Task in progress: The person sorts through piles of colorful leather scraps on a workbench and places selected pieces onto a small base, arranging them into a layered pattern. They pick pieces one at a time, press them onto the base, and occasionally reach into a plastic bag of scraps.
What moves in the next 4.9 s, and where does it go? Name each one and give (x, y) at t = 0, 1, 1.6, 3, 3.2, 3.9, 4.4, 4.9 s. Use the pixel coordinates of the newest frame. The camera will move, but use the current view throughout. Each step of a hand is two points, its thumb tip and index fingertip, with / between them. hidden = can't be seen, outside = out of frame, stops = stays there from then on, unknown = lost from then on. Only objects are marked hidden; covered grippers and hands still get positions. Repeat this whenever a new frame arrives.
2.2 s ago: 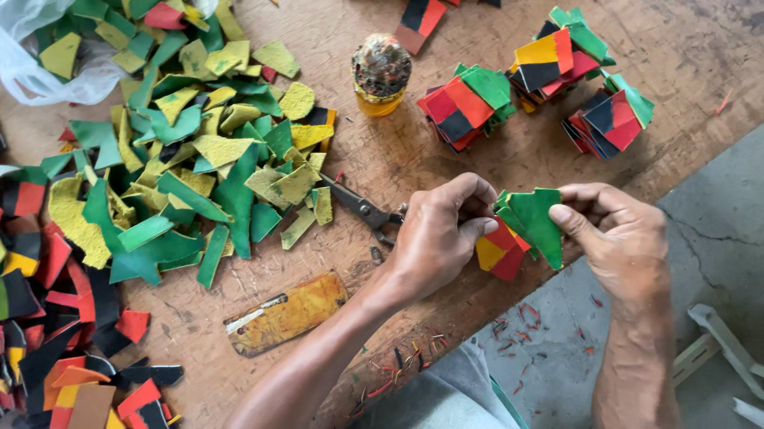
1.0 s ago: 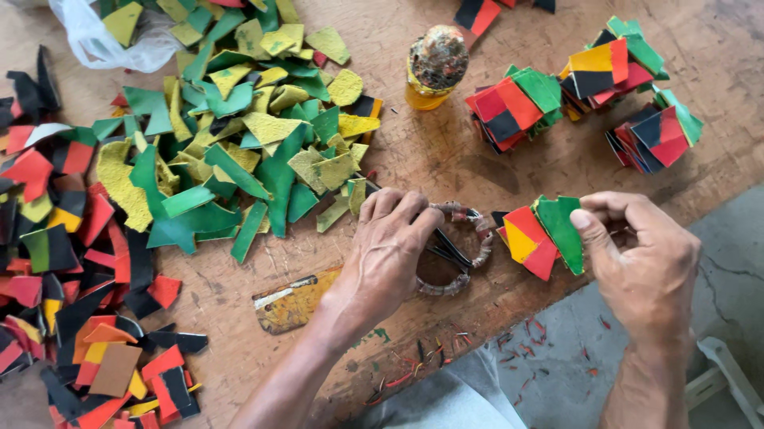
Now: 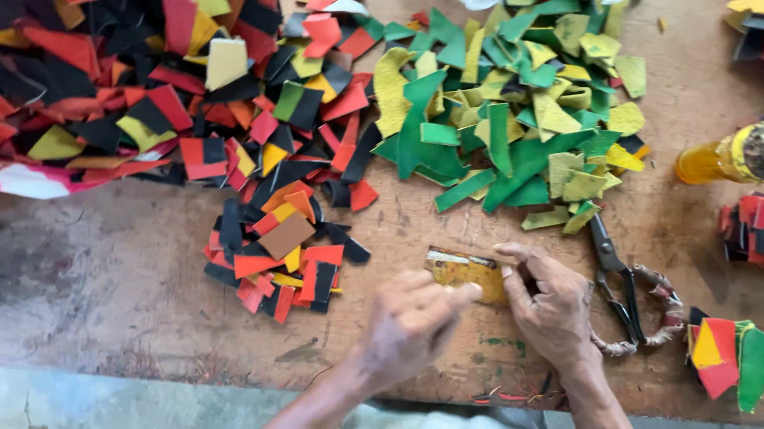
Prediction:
black scissors with wrapped handles: (610, 261) (610, 261) (610, 261) (620, 278) (661, 298) (538, 306) (521, 294) (515, 288)
worn yellow rectangular base plate: (469, 275) (467, 277) (461, 284) (520, 299) stops
red and black leather patch: hidden hidden (326, 275) (473, 255) (475, 250) (521, 228) (515, 212) (514, 211)
left hand: (456, 309)/(474, 291) (327, 285)/(310, 230) (328, 298)/(325, 259) (468, 263)/(470, 236) (467, 264)/(472, 237) (522, 261)/(523, 210) (522, 243)/(522, 193) (521, 240)/(526, 193)
right hand: (505, 267)/(500, 243) (505, 261)/(505, 251) (498, 289)/(503, 268) (622, 342)/(653, 314) (671, 372)/(704, 340) (506, 358)/(497, 323) (493, 343)/(495, 332) (490, 324)/(495, 327)

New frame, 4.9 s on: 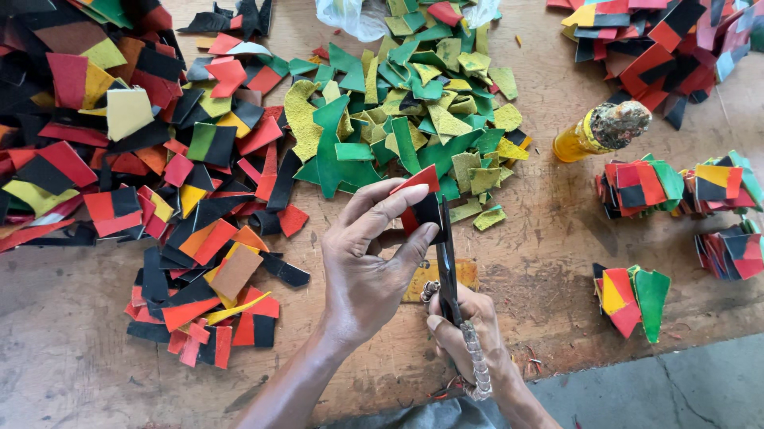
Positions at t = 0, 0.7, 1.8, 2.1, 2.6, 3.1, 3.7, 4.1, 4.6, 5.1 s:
black scissors with wrapped handles: (448, 280) (449, 280) (453, 277) (460, 268) (463, 266) (473, 262) (470, 264) (470, 271) (459, 275) (454, 265)
red and black leather patch: (420, 206) (431, 210) (441, 221) (452, 228) (454, 234) (429, 231) (440, 237) (420, 223) (433, 214) (432, 211)
left hand: (432, 231)/(425, 189) (437, 237)/(430, 193) (447, 246)/(443, 201) (458, 260)/(453, 212) (459, 264)/(455, 219) (438, 245)/(422, 193) (425, 242)/(424, 222) (420, 236)/(413, 220) (439, 230)/(434, 194) (440, 226)/(435, 188)
right hand: (432, 319)/(438, 321) (434, 315)/(438, 321) (435, 301)/(445, 315) (437, 292)/(450, 302) (443, 291)/(449, 306) (451, 288)/(448, 302) (447, 290)/(450, 303) (450, 314)/(455, 313) (439, 316)/(444, 302) (435, 295)/(442, 303)

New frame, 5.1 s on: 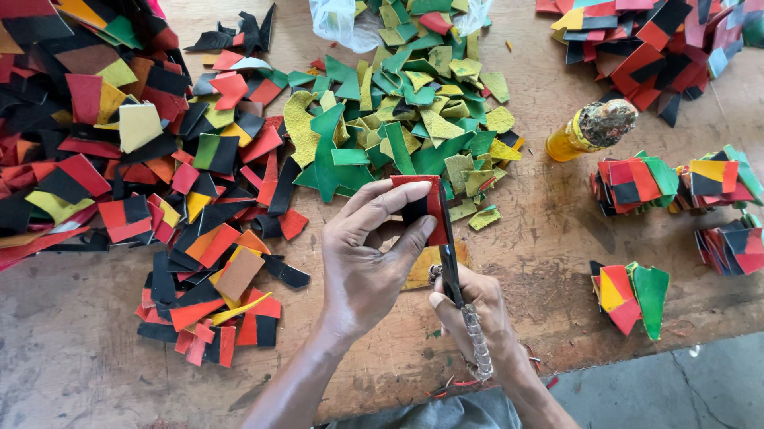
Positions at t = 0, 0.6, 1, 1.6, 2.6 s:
black scissors with wrapped handles: (450, 265) (453, 260) (453, 263) (515, 233) (512, 235)
worn yellow rectangular base plate: (420, 268) (420, 268) (420, 268) (420, 268) (397, 265)
red and black leather patch: (420, 210) (433, 222) (436, 226) (409, 281) (409, 281)
left hand: (430, 225)/(425, 188) (440, 236)/(438, 201) (443, 240)/(442, 206) (393, 313)/(391, 240) (374, 310)/(382, 255)
right hand: (433, 295)/(439, 302) (434, 291)/(445, 299) (436, 282)/(445, 297) (513, 268)/(532, 247) (427, 312)/(427, 261)

